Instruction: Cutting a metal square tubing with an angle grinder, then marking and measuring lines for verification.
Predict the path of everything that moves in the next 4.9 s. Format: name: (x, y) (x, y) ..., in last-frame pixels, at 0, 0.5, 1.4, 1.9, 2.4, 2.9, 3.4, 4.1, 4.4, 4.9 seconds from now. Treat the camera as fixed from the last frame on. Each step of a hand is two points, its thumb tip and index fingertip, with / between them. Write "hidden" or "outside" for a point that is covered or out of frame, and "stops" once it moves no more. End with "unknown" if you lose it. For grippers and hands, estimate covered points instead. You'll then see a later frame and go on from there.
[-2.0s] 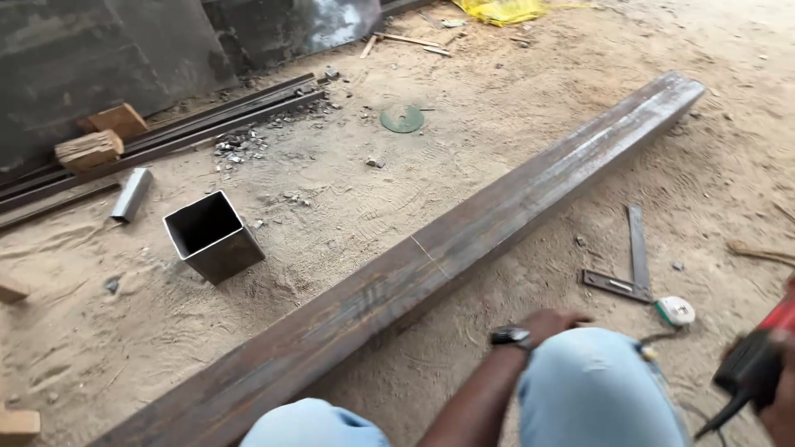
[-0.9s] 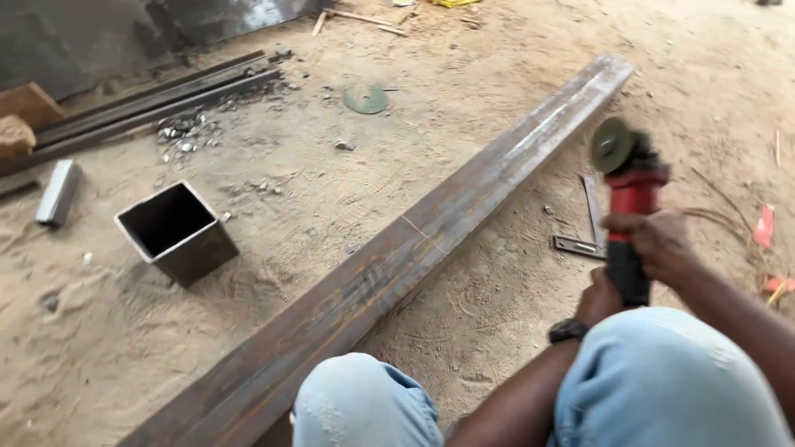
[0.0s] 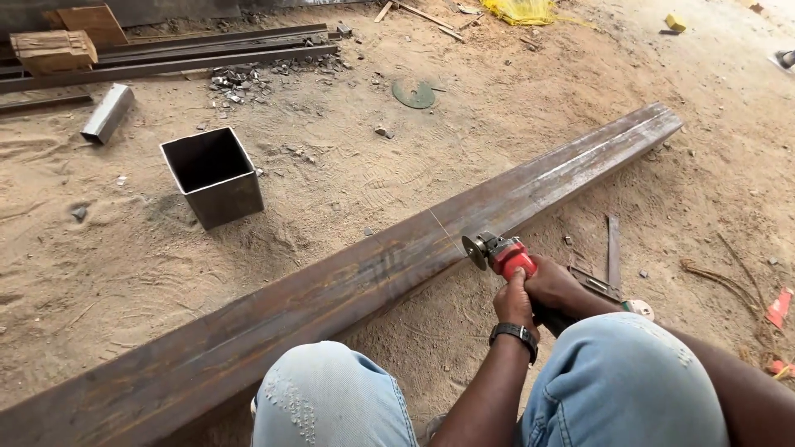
red and black angle grinder: (515, 263) (514, 264) (509, 257) (507, 253) (506, 245) (503, 247) (499, 242) (494, 239) stops
left hand: (517, 268)/(527, 275) (516, 269)/(526, 277) (513, 262)/(522, 271) (510, 257)/(519, 266) (518, 252)/(493, 249) (569, 317)/(534, 242) (561, 315)/(523, 241) (558, 312)/(516, 236) (557, 309)/(516, 235) (552, 308)/(514, 232)
right hand: (516, 279)/(522, 270) (514, 280)/(522, 268) (510, 276)/(519, 269) (506, 269)/(518, 265) (512, 271)/(520, 269) (513, 268)/(518, 266) (510, 272)/(515, 268) (505, 266)/(509, 262) (501, 264)/(506, 259) (499, 264)/(503, 259)

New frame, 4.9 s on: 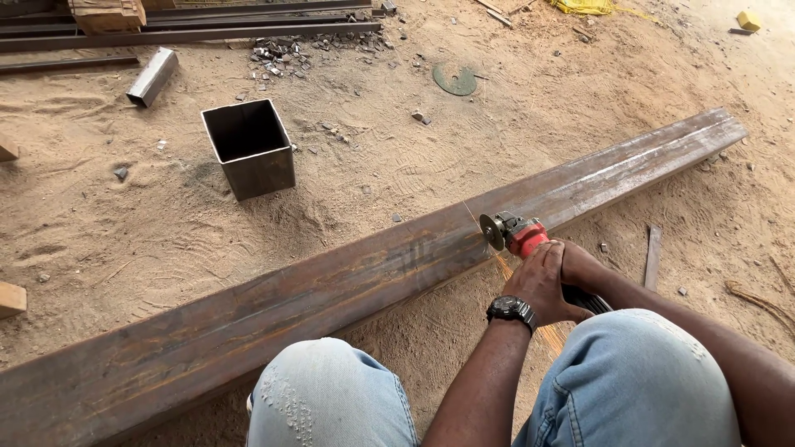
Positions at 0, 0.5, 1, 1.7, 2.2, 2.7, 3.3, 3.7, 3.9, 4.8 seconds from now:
red and black angle grinder: (529, 240) (528, 237) (524, 234) (522, 229) (520, 227) (516, 224) (514, 223) stops
left hand: (591, 327)/(558, 241) (590, 323)/(556, 238) (586, 321)/(551, 234) (581, 315)/(547, 231) (579, 312)/(545, 229) (575, 308)/(543, 227) (571, 304)/(539, 225) (570, 302)/(539, 224) (569, 300)/(538, 223) (566, 295)/(535, 221)
right hand: (535, 271)/(540, 266) (533, 269)/(537, 262) (530, 267)/(533, 260) (528, 265)/(532, 256) (525, 262)/(529, 252) (523, 260)/(526, 250) (521, 260)/(522, 247) stops

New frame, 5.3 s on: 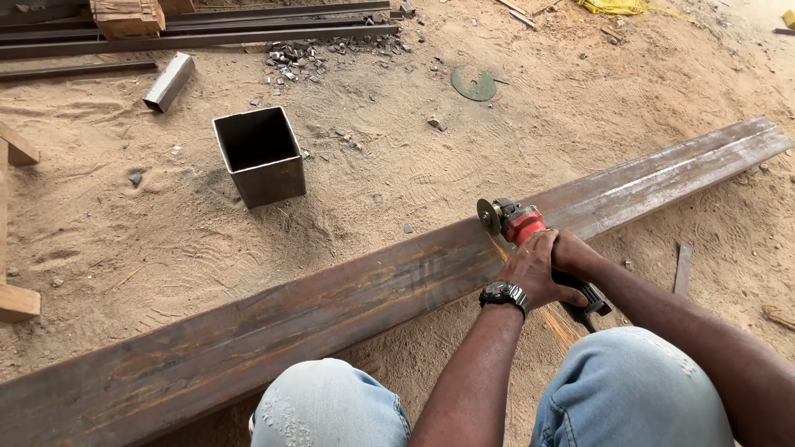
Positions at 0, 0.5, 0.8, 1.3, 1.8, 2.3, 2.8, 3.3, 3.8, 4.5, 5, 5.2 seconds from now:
red and black angle grinder: (527, 227) (525, 226) (525, 225) (529, 228) (562, 269) (576, 288) (568, 279) (568, 280) (568, 281) (566, 282) (563, 277) (558, 272)
left hand: (583, 308)/(553, 228) (580, 304)/(551, 226) (580, 302)/(551, 225) (584, 307)/(554, 228) (630, 356)/(594, 270) (649, 386)/(606, 291) (632, 378)/(596, 285) (631, 378)/(596, 292) (628, 378)/(596, 293) (626, 379)/(593, 290) (621, 373)/(590, 281) (620, 369)/(588, 278)
right hand: (536, 263)/(535, 251) (543, 264)/(539, 248) (544, 264)/(540, 246) (541, 264)/(541, 251) (573, 299)/(569, 291) (583, 317)/(587, 310) (571, 304)/(578, 290) (573, 310)/(576, 301) (576, 316)/(579, 307) (570, 311)/(576, 300) (569, 306)/(570, 295) (571, 308)/(570, 294)

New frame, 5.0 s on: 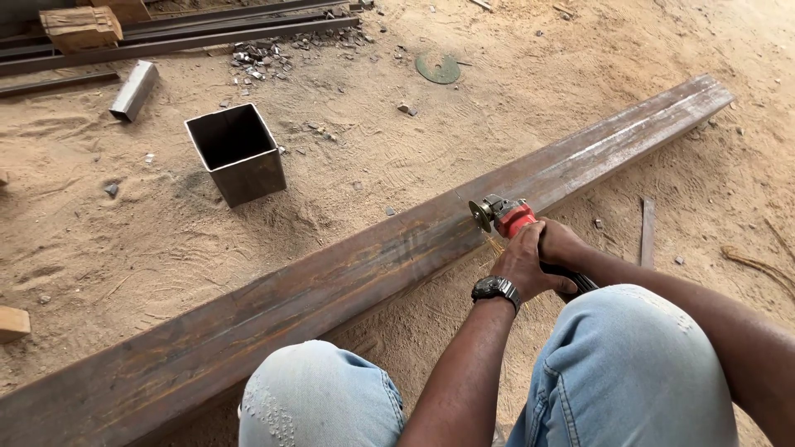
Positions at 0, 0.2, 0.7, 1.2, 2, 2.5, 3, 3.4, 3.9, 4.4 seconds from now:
red and black angle grinder: (518, 222) (513, 219) (516, 224) (517, 225) (514, 220) (509, 218) (508, 216) (505, 213) (498, 205) (492, 201)
left hand: (572, 294)/(539, 219) (571, 291)/(537, 217) (575, 292)/(539, 221) (578, 295)/(542, 224) (568, 290)/(536, 219) (562, 284)/(532, 214) (558, 282)/(529, 212) (554, 278)/(525, 210) (545, 268)/(517, 202) (539, 259)/(510, 197)
right hand: (528, 251)/(529, 241) (531, 253)/(529, 241) (526, 255)/(531, 246) (524, 251)/(529, 236) (524, 251)/(525, 241) (523, 253)/(521, 239) (522, 252)/(517, 237) (523, 252)/(517, 234) (512, 241)/(507, 226) (502, 233)/(501, 219)

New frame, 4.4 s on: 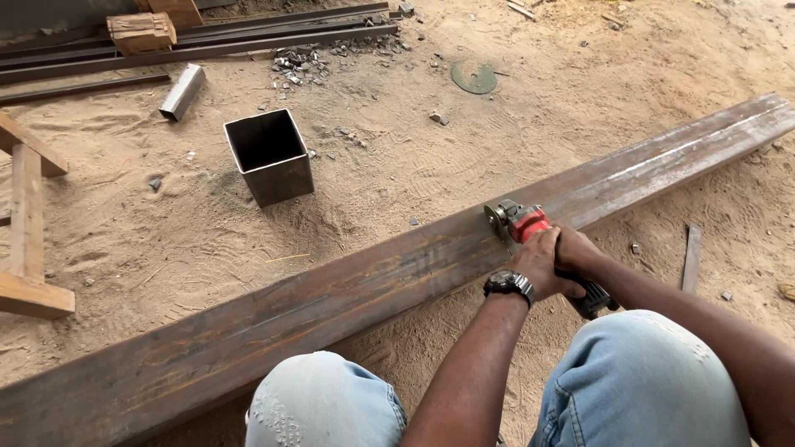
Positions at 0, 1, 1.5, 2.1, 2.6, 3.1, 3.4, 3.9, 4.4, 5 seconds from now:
red and black angle grinder: (532, 228) (525, 213) (530, 221) (530, 224) (689, 282) (702, 302) (728, 304) (647, 316) outside outside
left hand: (579, 298)/(551, 227) (567, 282)/(544, 215) (567, 287)/(548, 219) (571, 290)/(550, 225) (658, 389)/(702, 361) (695, 414)/(719, 395) (643, 379)/(635, 351) (599, 375)/(596, 360) (465, 221)/(440, 198) (437, 206)/(399, 172)
right hand: (540, 263)/(541, 247) (535, 246)/(536, 229) (534, 254)/(535, 240) (535, 242)/(540, 234) (660, 279)/(670, 276) (676, 309)/(668, 324) (704, 301)/(690, 297) (601, 321)/(611, 332) outside (675, 382)/(694, 380)

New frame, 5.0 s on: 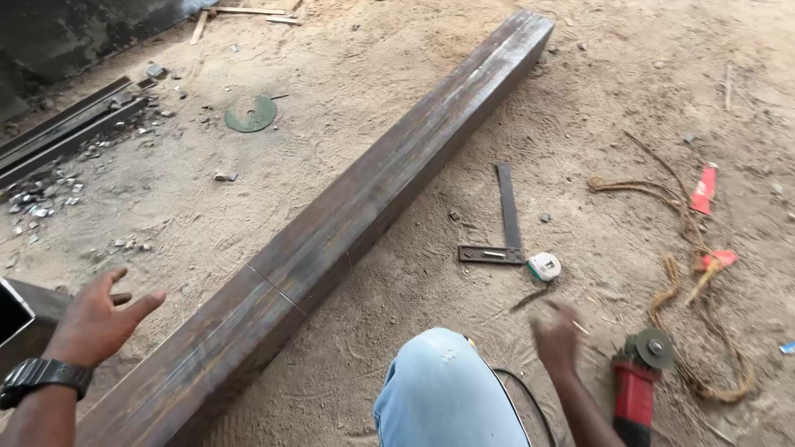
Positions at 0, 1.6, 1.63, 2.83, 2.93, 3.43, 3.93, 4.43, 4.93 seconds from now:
long square steel tube: (304, 261) (277, 300) (278, 303) (250, 236) stops
metal try square: (507, 231) (507, 231) (507, 231) (518, 223) (518, 225) (457, 216) (279, 245) (278, 226) (283, 208)
left hand: (164, 297)/(115, 276) (223, 375)/(171, 328) (225, 376)/(172, 329) outside outside (220, 239)/(216, 196) (283, 249)/(304, 265) (282, 264)/(286, 254) (287, 255)/(273, 234)
right hand: (534, 319)/(552, 307) outside/(500, 426) outside/(500, 426) (490, 262)/(490, 249) (489, 264)/(489, 253) (438, 227)/(441, 205) (308, 274)/(290, 258) (315, 245)/(318, 252) (302, 237)/(313, 237)

